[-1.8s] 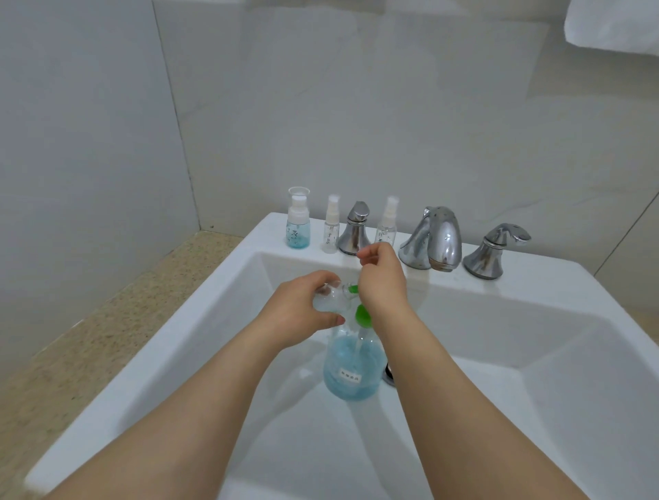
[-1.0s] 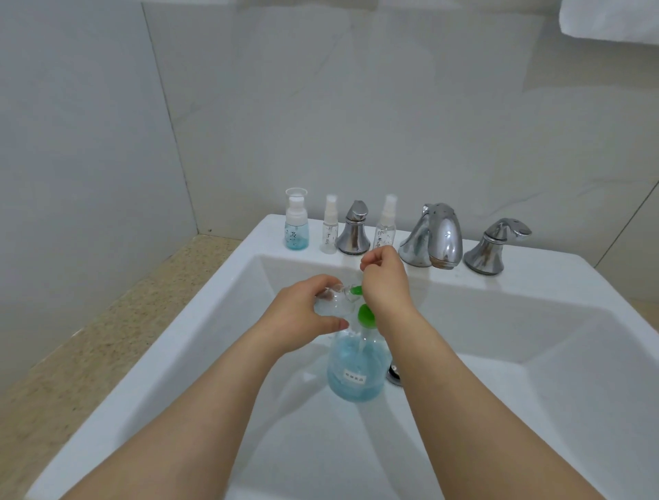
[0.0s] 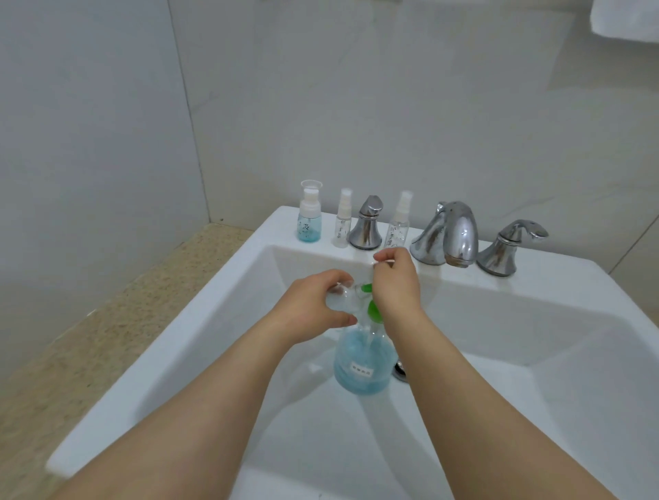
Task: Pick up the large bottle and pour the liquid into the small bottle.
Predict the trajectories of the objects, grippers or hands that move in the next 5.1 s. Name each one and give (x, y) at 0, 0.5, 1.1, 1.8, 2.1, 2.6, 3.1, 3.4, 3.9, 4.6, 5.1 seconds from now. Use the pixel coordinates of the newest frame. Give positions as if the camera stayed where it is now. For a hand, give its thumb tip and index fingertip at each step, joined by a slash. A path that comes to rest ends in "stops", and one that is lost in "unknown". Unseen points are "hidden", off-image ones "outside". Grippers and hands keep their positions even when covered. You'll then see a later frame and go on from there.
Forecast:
small clear bottle: (335, 303) (334, 307) (335, 308) (331, 310) (337, 305) (337, 305) (338, 312) (339, 319) (342, 320) (341, 318) (338, 315)
left hand: (357, 317)/(353, 278) (354, 323)/(352, 284) (354, 321)/(355, 282) (358, 324)/(351, 291) (365, 319)/(359, 282) (366, 318)/(361, 281) (368, 320)/(361, 281) (368, 326)/(360, 288) (371, 327)/(364, 288) (366, 328)/(360, 288) (364, 323)/(353, 285)
right hand: (382, 269)/(369, 260) (386, 282)/(372, 269) (385, 278)/(370, 270) (387, 280)/(370, 267) (384, 269)/(373, 259) (381, 263)/(376, 260) (373, 274)/(361, 305) (375, 277)/(360, 300) (373, 283)/(358, 305) (375, 282)/(358, 305) (382, 277)/(371, 275)

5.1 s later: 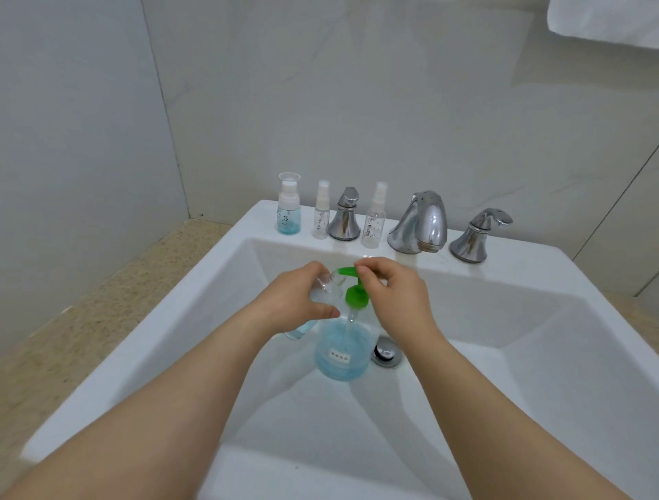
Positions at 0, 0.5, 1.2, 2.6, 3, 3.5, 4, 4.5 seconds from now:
right hand: (358, 264)/(348, 263) (365, 286)/(356, 278) (367, 287)/(353, 275) (365, 301)/(350, 283) (365, 293)/(349, 287) (366, 287)/(350, 277) stops

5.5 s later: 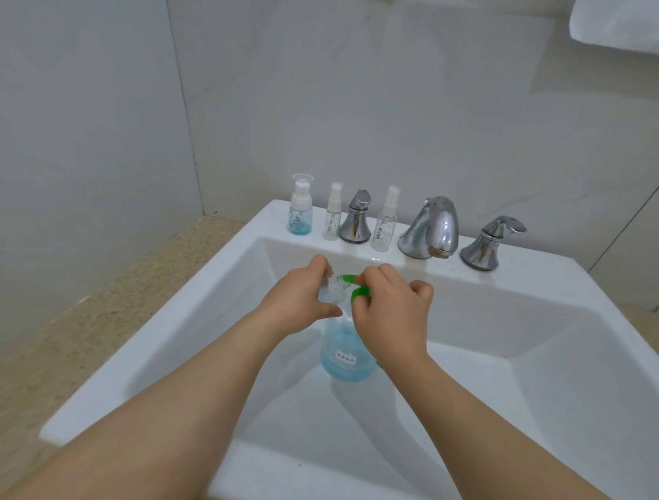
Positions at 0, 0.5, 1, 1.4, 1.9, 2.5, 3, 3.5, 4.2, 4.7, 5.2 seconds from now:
right hand: (371, 294)/(358, 290) (374, 289)/(356, 283) (369, 293)/(357, 289) (376, 276)/(359, 280) (369, 296)/(356, 291) (366, 293)/(355, 291) (374, 283)/(356, 277) (374, 284)/(357, 275) (377, 284)/(359, 273) (372, 282)/(354, 268) (371, 260)/(365, 267)

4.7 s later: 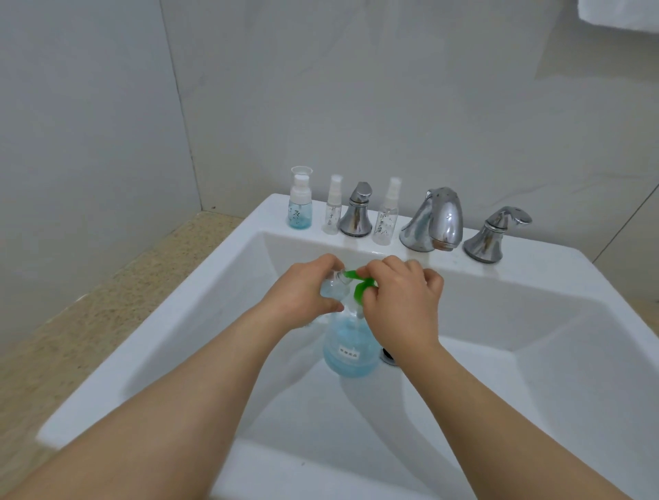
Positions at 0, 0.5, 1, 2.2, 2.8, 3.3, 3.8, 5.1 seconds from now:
right hand: (374, 276)/(355, 263) (373, 254)/(367, 261) (357, 267)/(354, 283) (359, 272)/(364, 283) (361, 274)/(366, 286) (355, 270)/(362, 283) (351, 265)/(358, 282) (350, 268)/(353, 286)

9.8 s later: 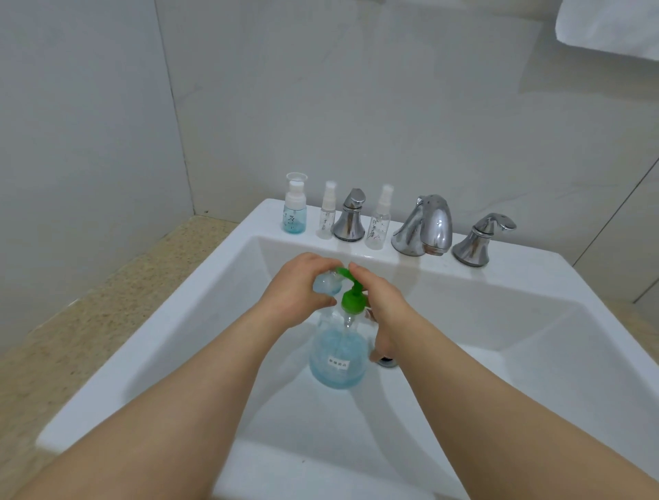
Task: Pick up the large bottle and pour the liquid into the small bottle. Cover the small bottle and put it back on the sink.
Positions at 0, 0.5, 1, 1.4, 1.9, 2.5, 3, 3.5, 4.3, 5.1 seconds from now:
large clear bottle with green pump: (343, 341) (341, 343) (340, 342) (339, 341) (337, 340) (337, 342) (339, 340) (378, 339) (372, 333) (372, 333)
small clear bottle: (326, 292) (324, 296) (324, 296) (323, 292) (324, 292) (321, 293) (310, 296) (325, 304) (276, 300) (282, 300)
left hand: (337, 298)/(341, 258) (332, 301)/(339, 262) (331, 300)/(338, 261) (332, 298)/(338, 257) (335, 299)/(333, 265) (335, 300)/(332, 266) (327, 289)/(315, 263) (340, 299)/(331, 271) (291, 289)/(281, 265) (299, 290)/(294, 265)
right hand: (347, 263)/(350, 284) (343, 267)/(347, 287) (345, 271)/(354, 281) (344, 261)/(341, 275) (351, 269)/(344, 265) (355, 258)/(349, 268) (329, 305)/(336, 292) (357, 302)/(388, 285) (322, 313)/(328, 303) (309, 334)/(316, 310)

